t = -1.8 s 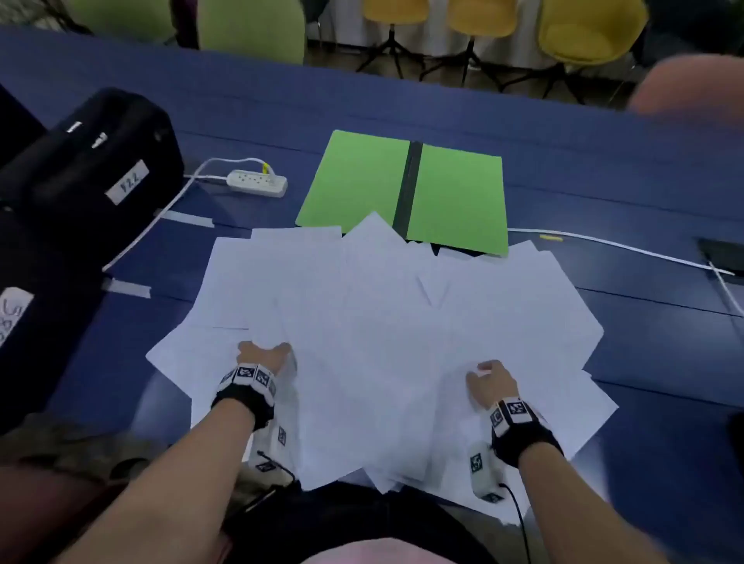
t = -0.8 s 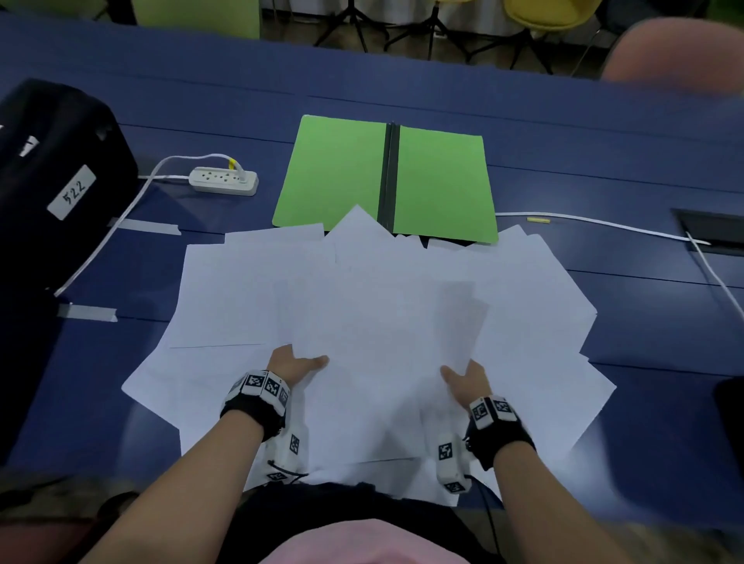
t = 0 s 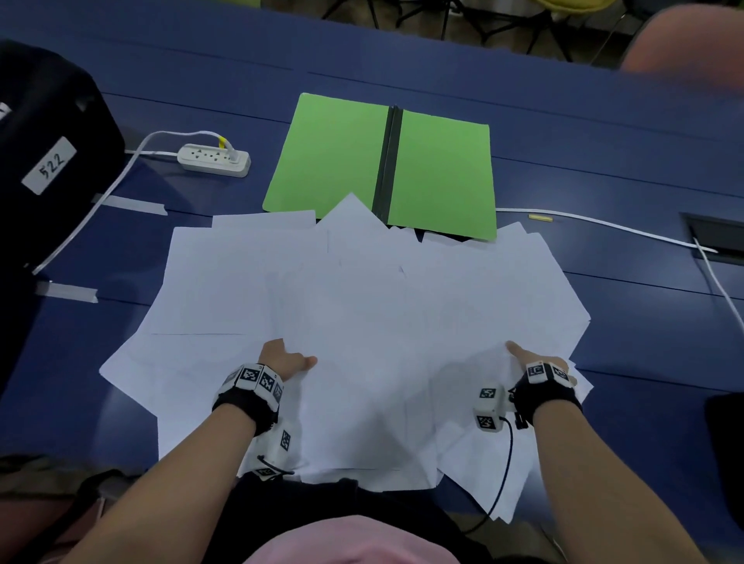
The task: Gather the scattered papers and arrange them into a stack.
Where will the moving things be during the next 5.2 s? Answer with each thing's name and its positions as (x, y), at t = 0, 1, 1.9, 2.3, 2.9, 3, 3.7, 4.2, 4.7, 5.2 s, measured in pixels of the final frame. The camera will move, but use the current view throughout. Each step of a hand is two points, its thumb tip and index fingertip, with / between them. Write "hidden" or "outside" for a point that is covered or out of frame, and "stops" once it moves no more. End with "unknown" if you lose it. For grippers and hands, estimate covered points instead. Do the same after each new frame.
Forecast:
bunch of white paper sheets: (372, 355) (371, 352) (374, 352) (368, 332) (361, 349) (365, 351) (371, 347) (370, 345) (379, 342) (359, 351)
left hand: (314, 359)/(292, 354) (313, 359)/(294, 353) (308, 354)/(286, 355) (271, 342)/(266, 340) (286, 324)/(292, 345) (298, 355)/(277, 355) (290, 348)/(274, 335) (316, 329)/(313, 329) (321, 342)/(317, 345) (171, 370)/(124, 394)
right hand: (504, 343)/(543, 372) (537, 369)/(552, 376) (620, 313)/(645, 284) (609, 266)/(606, 241) (450, 342)/(463, 333) (455, 365)/(465, 354) (458, 354)/(470, 351) (422, 367)/(435, 366) (430, 359)/(461, 357) (445, 371)/(484, 375)

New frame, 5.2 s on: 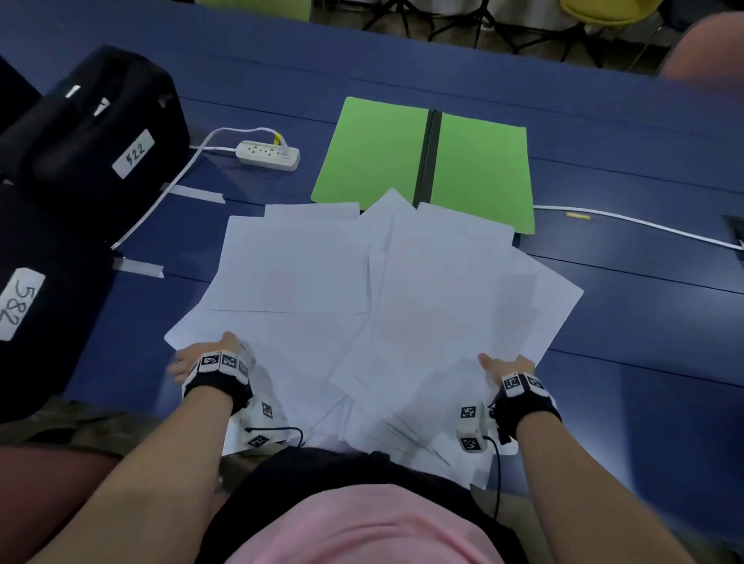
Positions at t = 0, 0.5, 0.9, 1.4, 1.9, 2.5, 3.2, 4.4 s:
bunch of white paper sheets: (401, 331) (398, 319) (399, 324) (403, 321) (388, 309) (396, 284) (406, 325) (400, 325)
left hand: (229, 339)/(186, 358) (282, 286)/(250, 305) (287, 275)/(255, 286) (286, 282)/(262, 286) (222, 173)/(219, 181) (316, 206)/(288, 207) (333, 306)/(318, 315) (297, 307)/(288, 305)
right hand: (484, 355)/(522, 362) (481, 355)/(500, 360) (480, 356)/(497, 362) (482, 359)/(504, 362) (480, 359)/(501, 363) (483, 363)/(496, 363) (458, 350)/(498, 362) (469, 356)/(504, 371)

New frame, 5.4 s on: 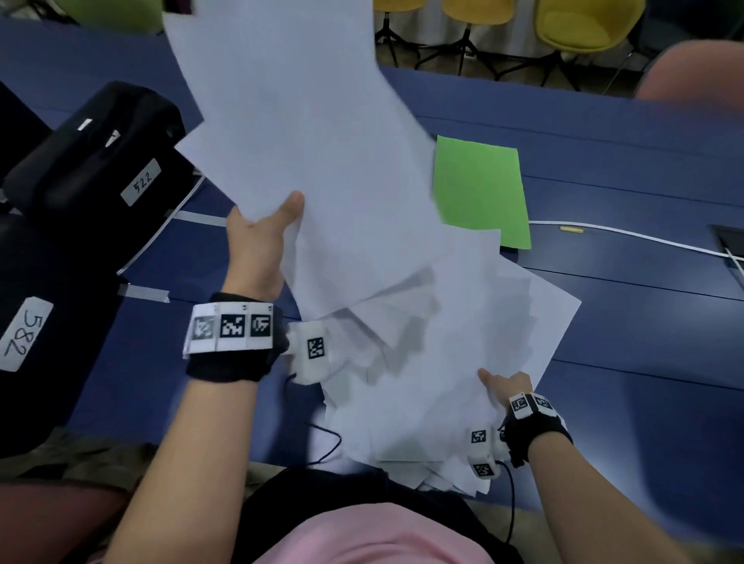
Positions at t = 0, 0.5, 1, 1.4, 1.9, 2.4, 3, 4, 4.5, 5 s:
bunch of white paper sheets: (389, 297) (417, 342) (417, 340) (415, 341) (400, 335) (405, 342) (402, 334) (401, 331) (401, 331) (414, 322)
left hand: (301, 198)/(288, 180) (355, 328)/(339, 316) (342, 334)/(339, 339) (341, 344)/(346, 342) (351, 333)/(326, 323) (319, 349)/(324, 343) (331, 319)/(324, 318) (299, 333)/(300, 337) (284, 340)/(287, 344) (298, 334)/(299, 335)
right hand: (478, 370)/(515, 382) (484, 381)/(501, 383) (471, 362)/(499, 374) (462, 372)/(496, 374) (435, 367)/(458, 365) (495, 368)/(516, 355) (486, 357)/(512, 354) (555, 340)/(558, 334) (607, 356)/(625, 355) (542, 349)/(545, 349)

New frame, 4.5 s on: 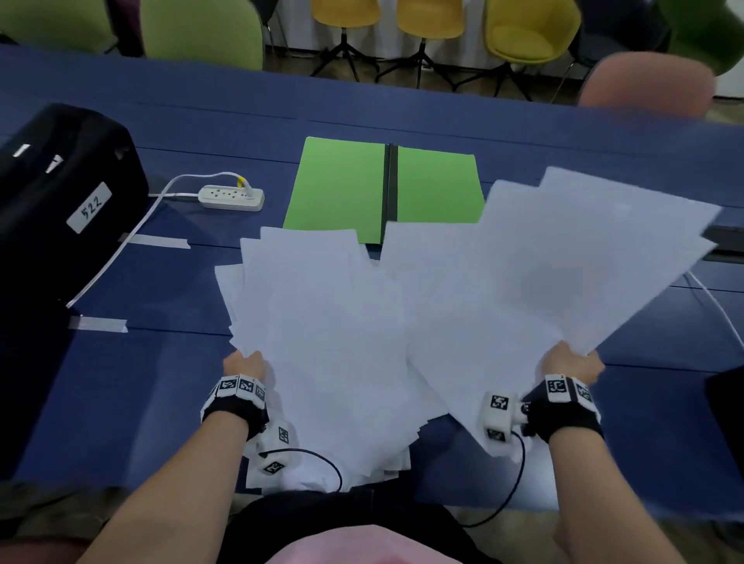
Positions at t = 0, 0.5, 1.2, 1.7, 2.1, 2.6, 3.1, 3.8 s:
bunch of white paper sheets: (372, 343) (385, 332) (378, 353) (371, 358) (368, 356) (363, 357) stops
left hand: (254, 362)/(256, 365) (268, 354)/(269, 355) (308, 336)/(298, 336) (293, 326)/(275, 340) (318, 355)/(301, 345) (318, 366)/(304, 359) (316, 372)/(293, 375) (315, 359)/(293, 365)
right hand: (568, 351)/(584, 348) (508, 349)/(512, 348) (448, 369)/(448, 359) (444, 362)/(451, 354) (427, 362)/(468, 348) (422, 357)/(458, 349) (402, 360)/(422, 347) (416, 378)/(424, 365)

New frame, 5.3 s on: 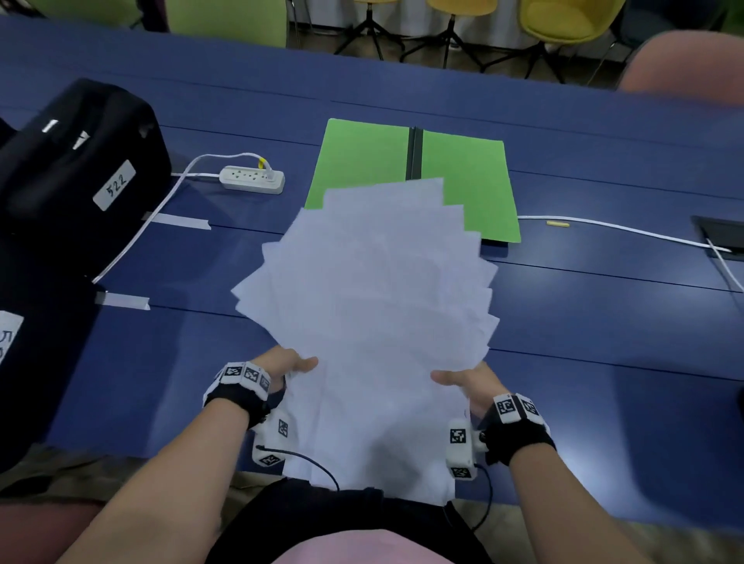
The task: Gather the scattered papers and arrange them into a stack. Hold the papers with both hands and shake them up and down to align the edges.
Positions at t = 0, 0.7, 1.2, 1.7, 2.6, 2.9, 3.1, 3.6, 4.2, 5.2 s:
bunch of white paper sheets: (374, 335) (389, 334) (391, 348) (404, 323) (419, 143) (420, 175) (421, 180) (404, 194) (394, 206) (412, 209)
left hand: (327, 363)/(302, 369) (344, 348)/(341, 347) (354, 366)/(338, 344) (362, 373)/(369, 345) (365, 215)/(348, 215) (366, 233)/(351, 231) (373, 233)/(354, 234) (351, 249)/(324, 248) (360, 244)/(347, 236) (363, 245)/(355, 214)
right hand: (425, 374)/(436, 351) (430, 373)/(438, 360) (426, 383)/(441, 357) (445, 398)/(433, 383) (471, 217)/(487, 202) (474, 246)/(483, 234) (465, 258)/(474, 241) (459, 278)/(468, 255) (455, 281)/(461, 254) (459, 276)/(462, 247)

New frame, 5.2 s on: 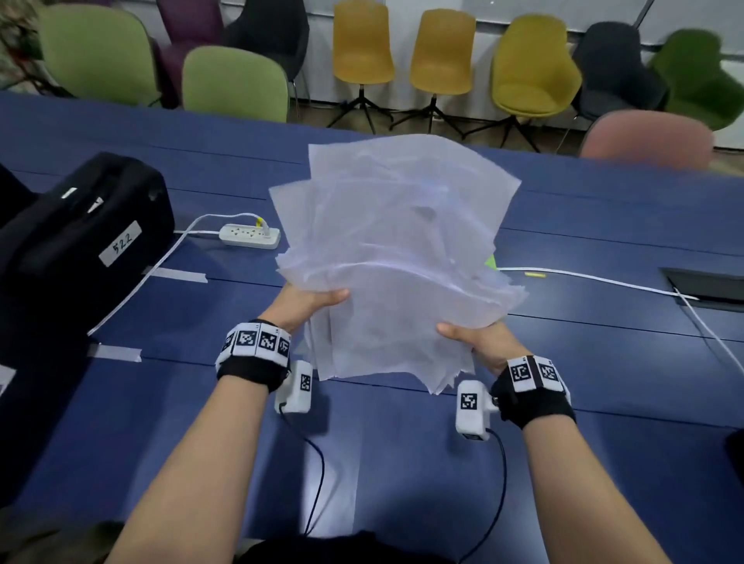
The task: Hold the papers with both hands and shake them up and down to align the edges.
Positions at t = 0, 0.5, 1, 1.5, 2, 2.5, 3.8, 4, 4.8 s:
bunch of white paper sheets: (393, 265) (396, 248) (387, 268) (396, 247) (403, 216) (386, 257) (381, 245) (394, 256) (398, 274)
left hand: (349, 298)/(343, 270) (353, 281)/(342, 258) (338, 252)/(318, 249) (365, 244)/(338, 235) (372, 270)/(357, 260) (364, 279)/(333, 270) (348, 281)/(334, 267) (350, 277)/(343, 261) (347, 289)/(345, 266)
right hand: (437, 327)/(440, 299) (461, 288)/(486, 275) (444, 317)/(454, 296) (444, 301)/(457, 284) (468, 249)/(471, 237) (439, 294)/(450, 275) (491, 227)/(486, 222) (498, 290)/(488, 294) (487, 226)/(489, 226)

